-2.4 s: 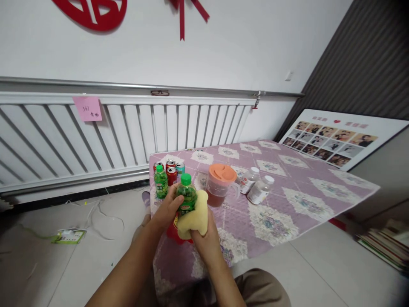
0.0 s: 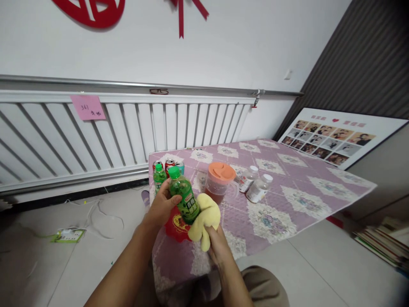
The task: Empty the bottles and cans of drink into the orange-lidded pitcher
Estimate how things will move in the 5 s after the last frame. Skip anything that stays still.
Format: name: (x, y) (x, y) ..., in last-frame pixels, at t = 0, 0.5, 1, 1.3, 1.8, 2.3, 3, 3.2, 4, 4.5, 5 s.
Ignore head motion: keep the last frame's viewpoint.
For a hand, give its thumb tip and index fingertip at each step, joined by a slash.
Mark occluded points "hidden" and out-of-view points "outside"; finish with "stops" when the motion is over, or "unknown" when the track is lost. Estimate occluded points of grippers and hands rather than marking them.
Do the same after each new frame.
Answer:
green tea bottle: (183, 196) (177, 189) (176, 202) (179, 204) (182, 206) (199, 220) (279, 219) (286, 218) (275, 199) stops
yellow cloth: (206, 219) (201, 230) (224, 227) (221, 232) (223, 230) (228, 234) stops
left hand: (182, 195)/(179, 179) (178, 188)/(167, 174) (177, 199)/(167, 185) (179, 202)/(170, 188) (184, 205)/(173, 189) (203, 225)/(194, 200) (231, 277)/(237, 250) (226, 273)/(232, 251) (219, 265)/(229, 253) (224, 266)/(232, 252) (219, 258)/(227, 242)
right hand: (203, 221)/(200, 213) (206, 232)/(201, 227) (229, 236)/(226, 216) (225, 240)/(224, 216) (215, 233)/(219, 216) (193, 241)/(198, 212) (262, 224)/(273, 224) (269, 222)/(281, 224) (263, 206)/(273, 202) (266, 215)/(279, 214) (247, 235)/(247, 230)

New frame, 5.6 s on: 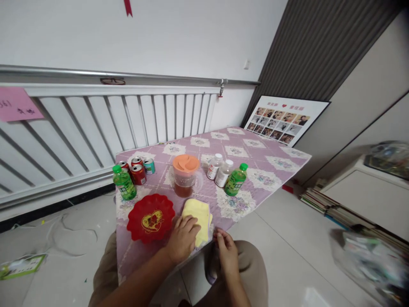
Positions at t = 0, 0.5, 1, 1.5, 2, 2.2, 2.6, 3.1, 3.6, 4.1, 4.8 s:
yellow cloth: (197, 220) (197, 217) (204, 212) (204, 218) (204, 220) (204, 221) (200, 217) (201, 221) (201, 216) stops
left hand: (195, 240)/(202, 229) (191, 199)/(192, 200) (192, 194)/(194, 192) (193, 203)/(192, 202) (202, 245)/(209, 232) (205, 250)/(211, 232) (198, 222)/(204, 217) (212, 232)/(210, 211) (193, 255)/(198, 233) (123, 206)/(116, 196) (131, 181)/(119, 173)
right hand: (218, 233)/(216, 230) (210, 231)/(209, 223) (220, 232)/(209, 227) (216, 224)/(217, 213) (221, 223)/(216, 215) (213, 226)/(216, 215) (211, 222)/(214, 210) (223, 226)/(223, 220) (219, 226)/(219, 218) (190, 211)/(191, 206) (191, 212)/(192, 207)

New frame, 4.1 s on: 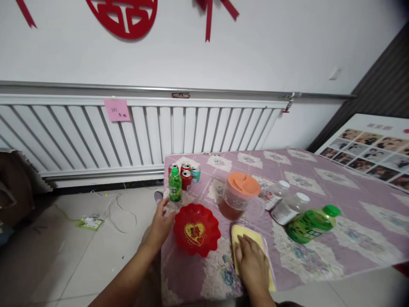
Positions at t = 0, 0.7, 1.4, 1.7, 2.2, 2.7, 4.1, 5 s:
green tea bottle: (175, 185) (176, 184) (188, 205) (196, 221) (197, 226) (198, 227) (201, 228) (192, 214)
green bottle cap: (174, 171) (174, 171) (181, 186) (204, 217) (223, 243) (225, 246) (227, 249) (226, 258)
left hand: (174, 210)/(169, 198) (180, 187)/(172, 176) (191, 208)/(183, 193) (200, 230)/(194, 208) (198, 237)/(204, 220) (199, 237)/(206, 222) (199, 240)/(208, 221) (197, 219)/(186, 199)
right hand: (239, 243)/(239, 236) (239, 244)/(239, 237) (238, 244)/(238, 237) (234, 240)/(237, 233) (223, 243)/(224, 235) (224, 247)/(224, 238) (228, 251)/(222, 237) (224, 262)/(227, 265)

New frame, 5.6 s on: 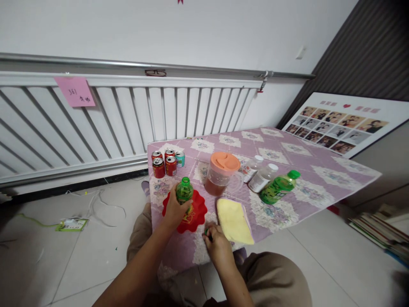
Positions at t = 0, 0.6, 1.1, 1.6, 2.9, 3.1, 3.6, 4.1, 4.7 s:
red scalloped plastic dish: (185, 210) (185, 210) (185, 210) (184, 205) (183, 202) (184, 202) (184, 203) stops
left hand: (189, 200)/(179, 183) (170, 200)/(164, 189) (172, 207)/(167, 196) (171, 204)/(166, 193) (172, 204)/(169, 194) stops
right hand: (207, 235)/(207, 237) (202, 231)/(204, 217) (195, 232)/(198, 218) (194, 226)/(197, 213) (178, 197)/(194, 179) (176, 196)/(190, 178) (178, 197)/(186, 182) (179, 198)/(188, 181) (208, 196)/(212, 188)

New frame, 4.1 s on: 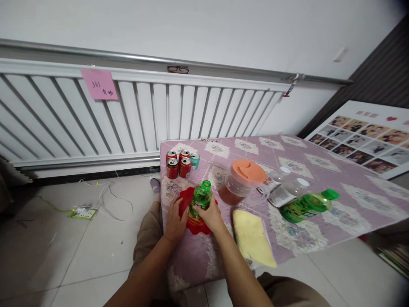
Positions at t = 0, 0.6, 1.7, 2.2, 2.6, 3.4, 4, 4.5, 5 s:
right hand: (194, 205)/(204, 187) (228, 208)/(231, 199) (260, 215)/(255, 211) (258, 215)/(254, 211) (258, 215)/(254, 211) (256, 214)/(254, 211) (256, 214)/(254, 212) (255, 215)/(253, 212) (274, 207)/(270, 210)

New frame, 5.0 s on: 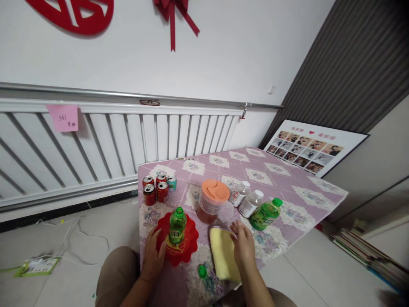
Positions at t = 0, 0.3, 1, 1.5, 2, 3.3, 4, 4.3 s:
orange-lidded clear pitcher: (212, 201) (212, 201) (211, 201) (211, 200) (212, 200) hidden hidden (205, 214)
left hand: (162, 240)/(161, 229) (162, 238)/(157, 225) (181, 230)/(171, 210) stops
right hand: (237, 220)/(235, 223) (235, 205)/(232, 205) (227, 198)/(223, 208) stops

